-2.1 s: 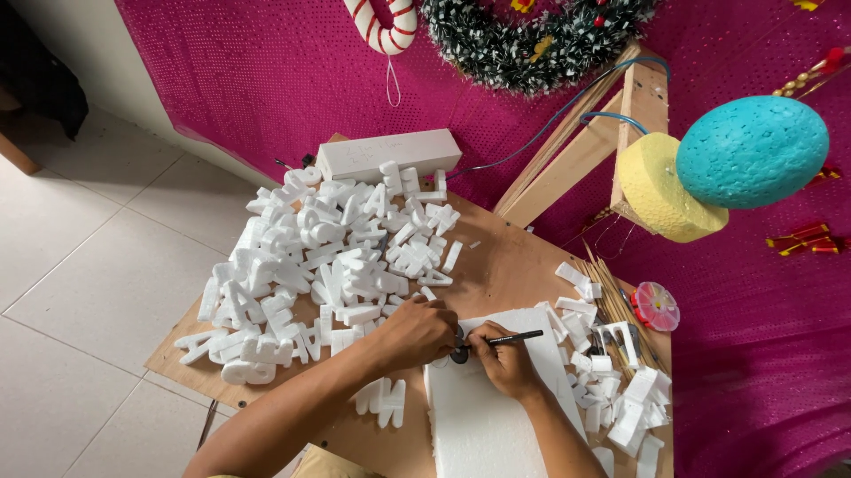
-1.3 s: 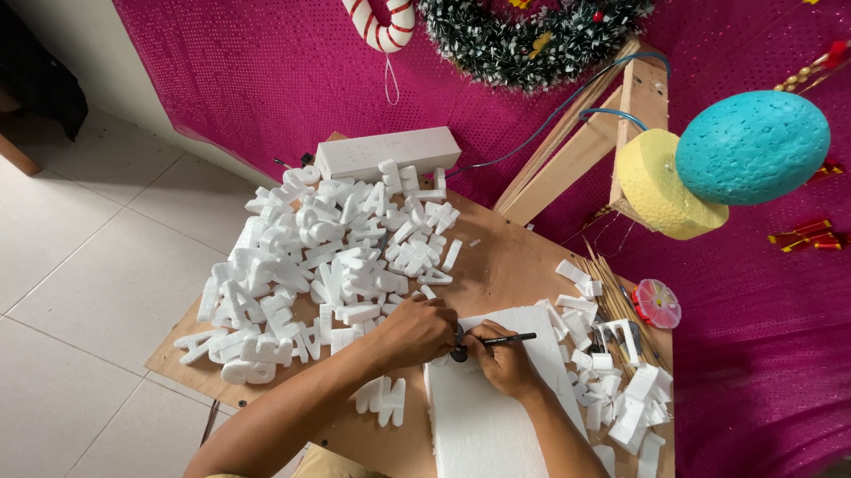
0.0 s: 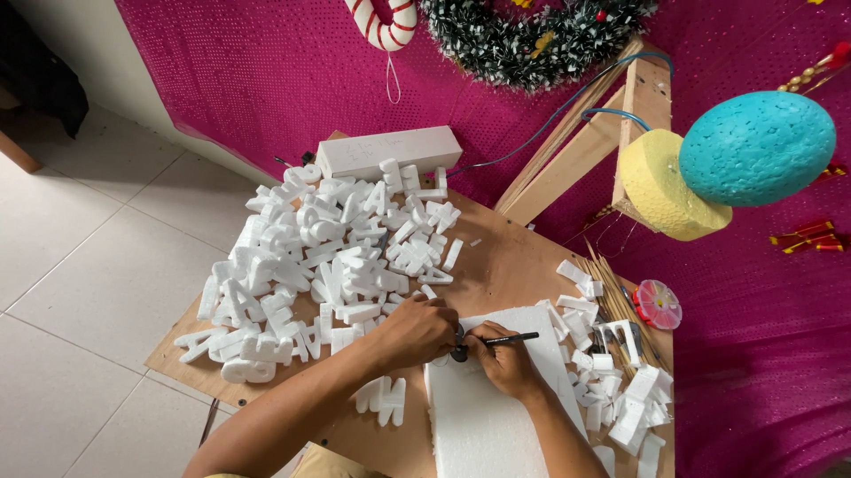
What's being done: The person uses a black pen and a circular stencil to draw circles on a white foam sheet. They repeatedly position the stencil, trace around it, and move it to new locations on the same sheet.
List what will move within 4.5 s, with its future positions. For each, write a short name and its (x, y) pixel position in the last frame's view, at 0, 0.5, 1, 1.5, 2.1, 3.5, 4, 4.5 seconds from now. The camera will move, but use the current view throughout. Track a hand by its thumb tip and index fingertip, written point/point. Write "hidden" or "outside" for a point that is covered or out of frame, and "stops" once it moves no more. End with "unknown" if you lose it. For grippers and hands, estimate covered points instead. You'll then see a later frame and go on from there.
right hand: (469, 339)/(471, 349) (469, 340)/(471, 349) (469, 339)/(476, 352) (469, 340)/(479, 354) (467, 341)/(470, 350) (470, 320)/(469, 335) stops

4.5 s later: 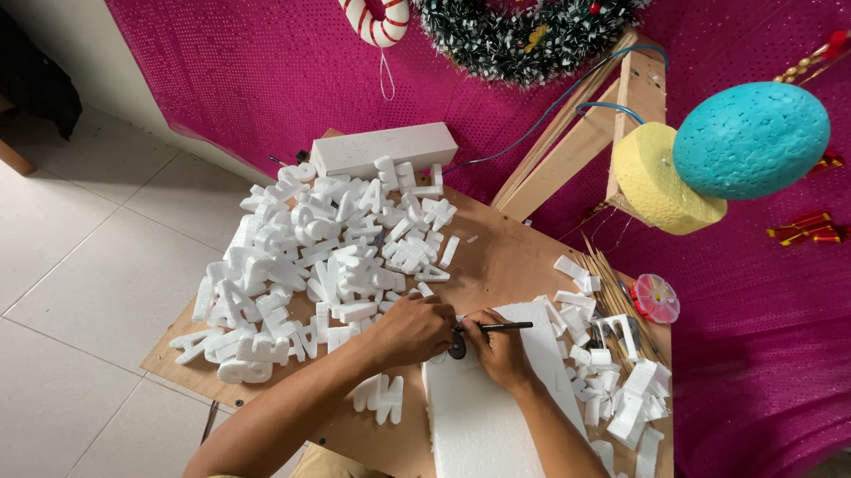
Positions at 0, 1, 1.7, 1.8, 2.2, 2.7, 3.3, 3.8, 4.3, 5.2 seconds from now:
black pen: (493, 327) (493, 327) (491, 326) (491, 326) (515, 322) (502, 334) (505, 331) (506, 330) (506, 331) (504, 310)
left hand: (446, 341)/(442, 341) (432, 334)/(444, 344) (427, 331)/(445, 344) (427, 331)/(446, 344) (426, 332)/(446, 345) (433, 335)/(447, 339) (436, 326)/(449, 315) (439, 329)/(453, 323) (433, 340)/(454, 341) (436, 348)/(450, 350)
right hand: (464, 318)/(465, 331) (465, 317)/(467, 333) (464, 317)/(464, 330) (464, 317)/(465, 331) (486, 309)/(474, 312) (479, 315)/(464, 310) (481, 316)/(465, 311) (482, 313)/(467, 308) (482, 312)/(465, 307) (476, 304)/(469, 309)

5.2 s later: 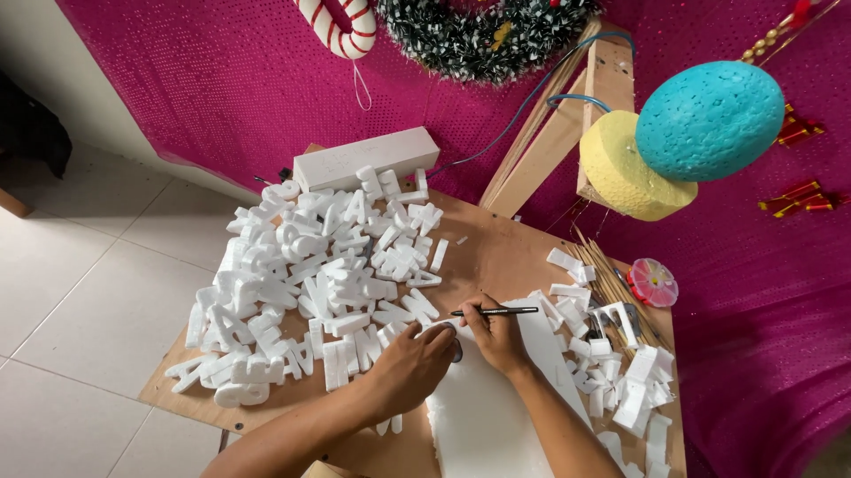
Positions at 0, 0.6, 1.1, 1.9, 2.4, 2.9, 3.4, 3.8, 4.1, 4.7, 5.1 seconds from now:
black pen: (495, 311) (481, 309) (483, 310) (485, 309) (486, 313) (487, 316) (488, 317) (490, 319) (489, 320) (490, 323) (488, 327)
left hand: (431, 354)/(445, 355) (440, 369)/(456, 338) (442, 372)/(457, 338) (441, 368)/(456, 337) (425, 366)/(447, 351) (418, 363)/(446, 355) (429, 353)/(446, 351) stops
right hand: (466, 307)/(460, 313) (456, 309)/(456, 319) (456, 309)/(457, 321) (459, 308)/(460, 321) (462, 310)/(463, 324) (462, 312)/(464, 326) (463, 314)/(466, 326) (464, 317)/(468, 327) (465, 318)/(472, 330) stops

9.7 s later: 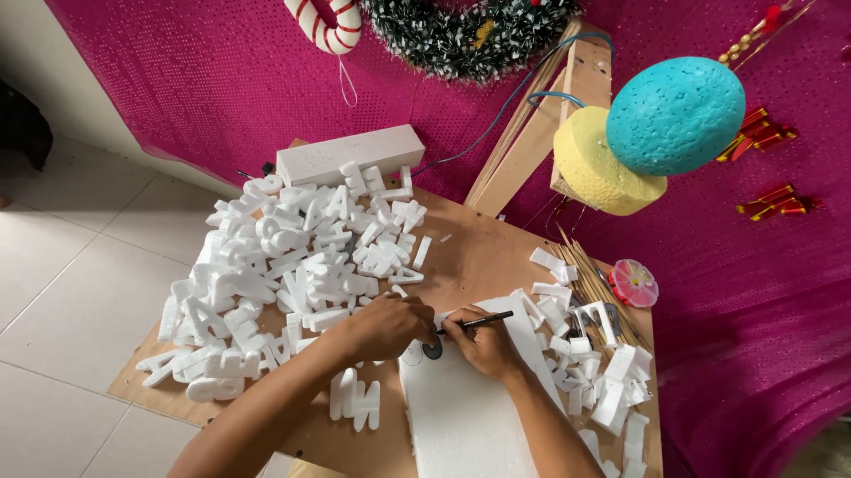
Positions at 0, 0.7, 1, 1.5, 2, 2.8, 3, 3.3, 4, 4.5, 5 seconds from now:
left hand: (406, 328)/(427, 344) (407, 330)/(427, 344) (419, 345)/(428, 346) (428, 352)/(429, 341) stops
right hand: (443, 320)/(445, 331) (445, 322)/(448, 334) (445, 322)/(448, 335) (444, 323)/(449, 336) (445, 323)/(450, 338) (445, 322)/(453, 343) (444, 323)/(452, 344) (445, 320)/(452, 341) (446, 319)/(450, 337) (448, 325)/(453, 342) (444, 342)/(453, 360)

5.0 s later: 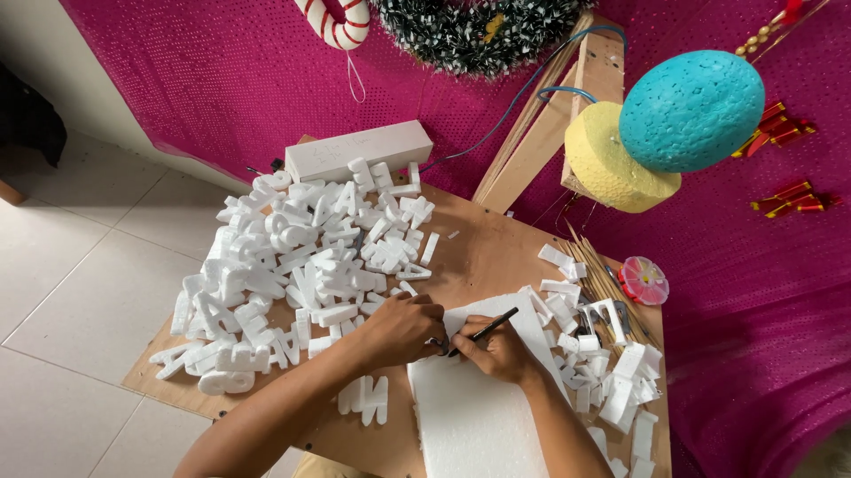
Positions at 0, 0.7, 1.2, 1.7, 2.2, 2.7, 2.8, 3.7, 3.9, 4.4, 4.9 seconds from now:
black pen: (484, 332) (495, 369) (481, 378) (482, 380) (483, 379) (489, 372) (489, 372) (491, 371) (492, 370) (500, 362) (494, 363)
right hand: (453, 338)/(462, 356) (464, 362)/(459, 360) (449, 366)/(445, 362) (449, 367)/(445, 363) (453, 367)/(449, 363) (458, 364)/(456, 362) (457, 364)/(455, 363) (459, 362)/(457, 363) (459, 362)/(458, 362) (469, 355)/(467, 357) (464, 358)/(460, 358)

